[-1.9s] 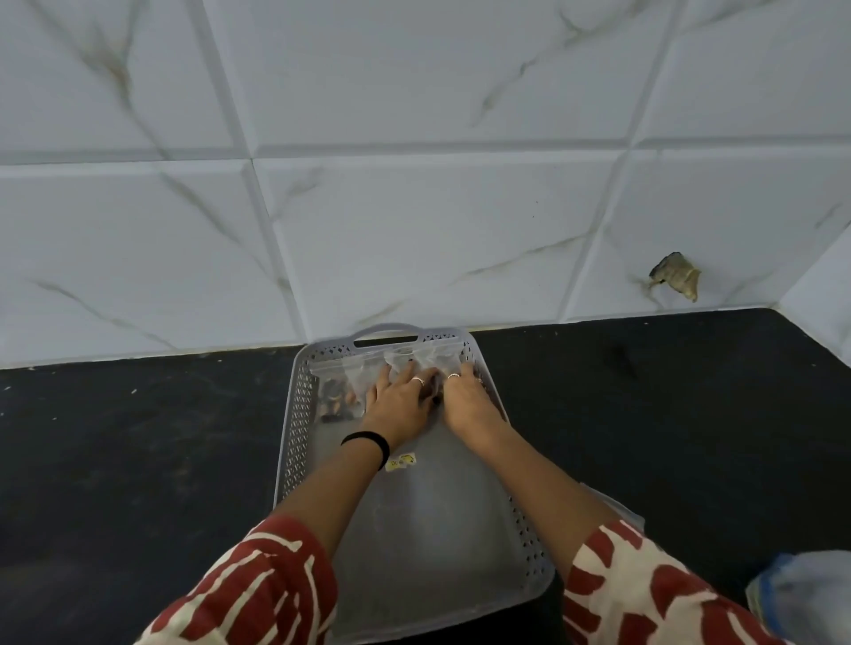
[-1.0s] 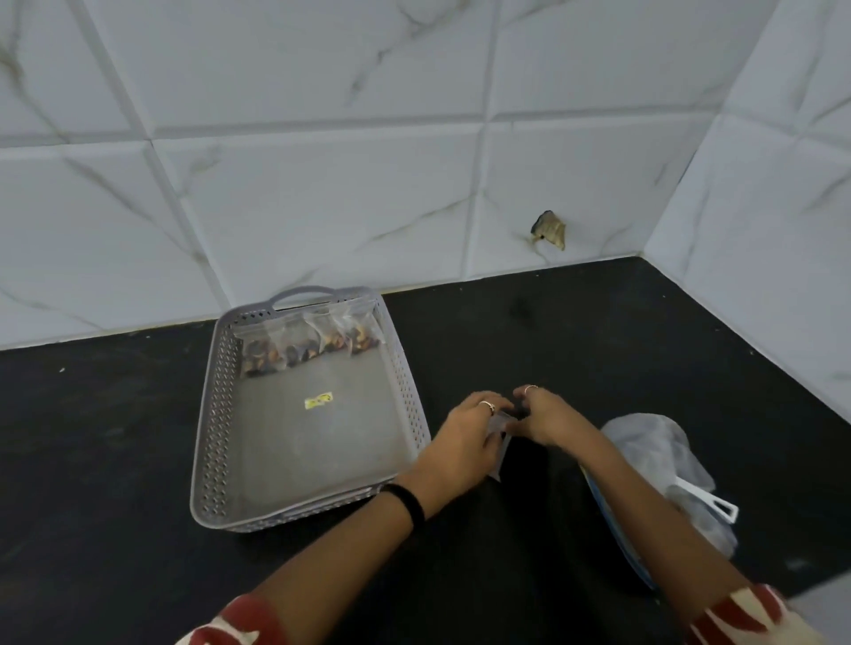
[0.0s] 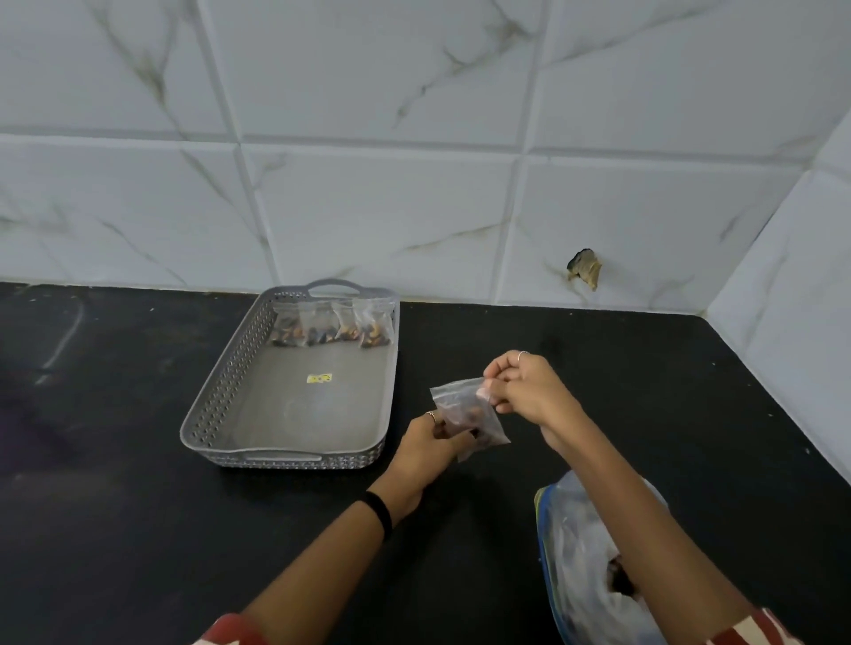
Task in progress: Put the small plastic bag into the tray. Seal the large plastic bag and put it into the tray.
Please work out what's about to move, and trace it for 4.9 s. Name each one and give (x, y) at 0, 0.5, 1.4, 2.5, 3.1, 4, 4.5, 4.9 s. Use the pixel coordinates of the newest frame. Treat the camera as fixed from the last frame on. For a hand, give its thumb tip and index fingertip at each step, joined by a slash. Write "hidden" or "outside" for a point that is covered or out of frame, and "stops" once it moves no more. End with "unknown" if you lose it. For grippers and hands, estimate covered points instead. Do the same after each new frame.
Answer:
small clear plastic bag of nuts: (469, 414) (372, 353) (290, 344) stops
large blue-zip plastic bag: (601, 565) (601, 565) (601, 565) (601, 565) (600, 562) (562, 555) (536, 566) (523, 570)
white plastic measuring spoon: (654, 571) (654, 571) (654, 571) (654, 571) (658, 563) (689, 519) (464, 414) (455, 428)
left hand: (475, 433)/(471, 415) (366, 378)/(364, 370) (267, 357)/(275, 343) (571, 448)/(576, 413) (553, 488)/(547, 508) (516, 521)/(504, 536) (491, 529)/(480, 544) (468, 529)/(458, 540)
right hand: (489, 381)/(484, 373) (380, 364)/(379, 358) (294, 350)/(300, 349) (668, 426)/(672, 417) (663, 585)/(668, 560) (691, 521)/(683, 504) (464, 420)/(478, 412) (456, 420)/(477, 432)

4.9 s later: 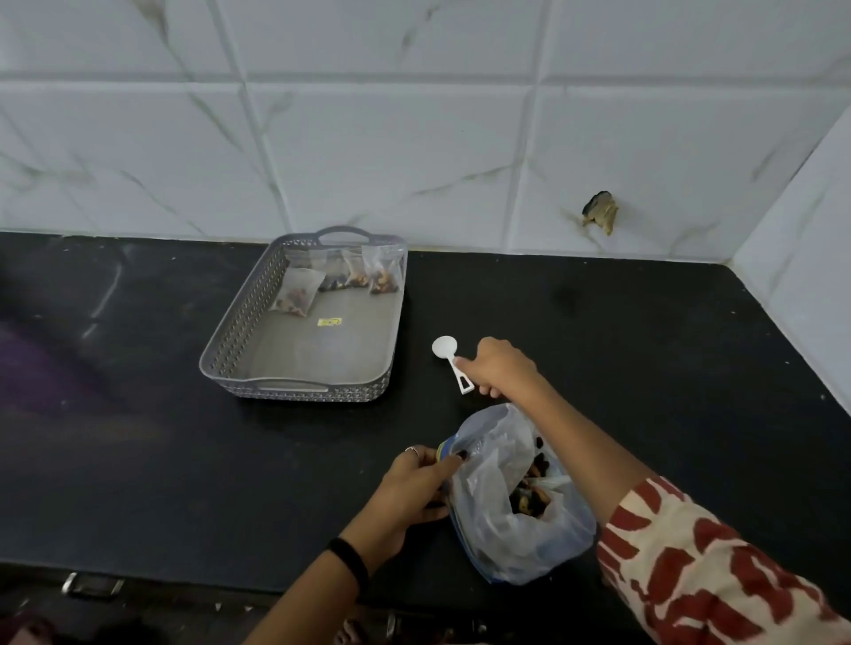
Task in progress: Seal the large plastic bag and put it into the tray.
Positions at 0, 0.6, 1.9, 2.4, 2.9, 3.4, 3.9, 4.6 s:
large blue-zip plastic bag: (516, 495) (527, 473) (518, 399) (524, 406) (532, 384) (546, 379) (549, 374) (556, 349)
left hand: (462, 453)/(453, 464) (484, 402)/(487, 393) (459, 403)/(474, 362) (448, 398)/(450, 373) (423, 359)/(432, 355) (463, 342)/(467, 327) (447, 335)/(451, 325) (452, 322)/(455, 310)
right hand: (457, 358)/(477, 371) (562, 413)/(547, 420) (586, 359)/(567, 361) (596, 406)/(603, 400) (648, 356)/(653, 350) (658, 361)/(639, 351) (661, 349)/(677, 350) (688, 319)/(694, 306)

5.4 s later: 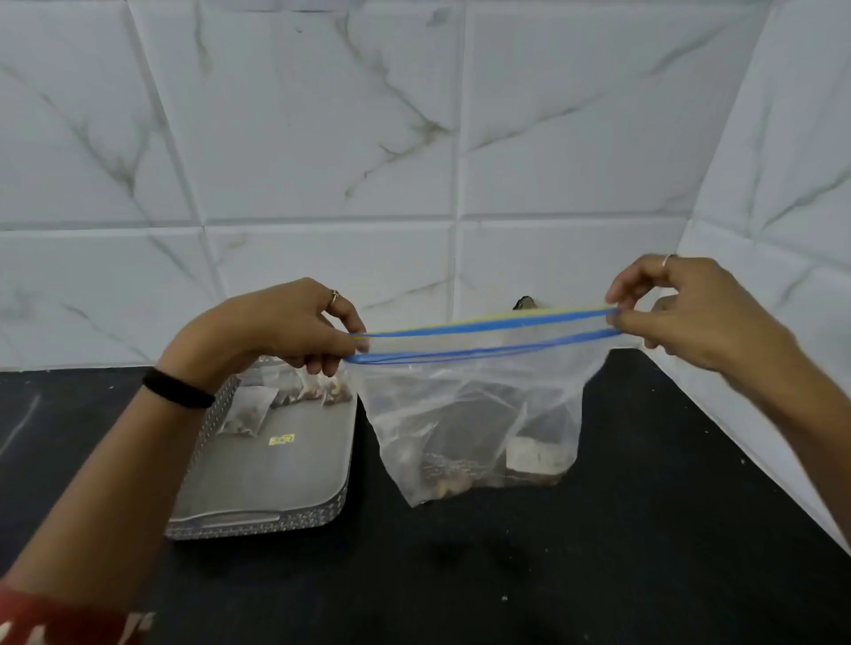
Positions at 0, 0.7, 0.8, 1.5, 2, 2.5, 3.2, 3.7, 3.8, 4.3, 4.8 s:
large blue-zip plastic bag: (476, 406) (471, 473) (469, 470) (458, 457) (462, 463) (478, 491) (484, 507) (475, 532) (473, 542) (476, 565) (471, 561)
left hand: (358, 353)/(359, 355) (359, 378)/(361, 378) (360, 377)/(363, 377) (372, 363)/(372, 368) (388, 387)/(357, 356) (441, 443)/(435, 433) (486, 495)/(483, 423) (463, 517)/(452, 507) (464, 531)/(449, 526) (466, 535)/(449, 546) (458, 548)/(453, 518)
right hand: (607, 329)/(597, 310) (591, 376)/(575, 371) (581, 376)/(568, 369) (536, 379)/(535, 340) (525, 398)/(541, 417) (529, 417)/(532, 430) (513, 443)/(502, 454) (496, 497)/(497, 480) (500, 505)/(502, 493) (504, 513)/(508, 524) (491, 569)/(478, 512)

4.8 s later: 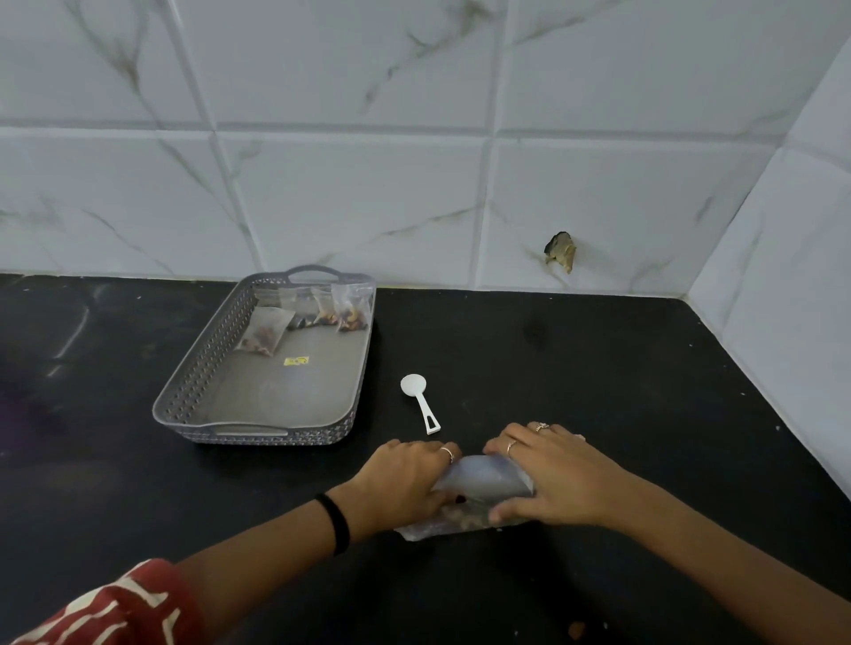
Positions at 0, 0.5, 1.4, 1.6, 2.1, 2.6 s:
large blue-zip plastic bag: (469, 495) (431, 440) (273, 352) (266, 388) (268, 398) (274, 411)
left hand: (458, 482)/(456, 453) (408, 460)/(412, 412) (206, 367)/(250, 337) (219, 385)/(268, 368) (237, 411)/(271, 394) (226, 422)/(278, 407)
right hand: (488, 505)/(481, 450) (457, 406)/(456, 409) (313, 361)/(294, 344) (303, 391)/(277, 380) (261, 415)/(285, 396) (266, 433)/(281, 412)

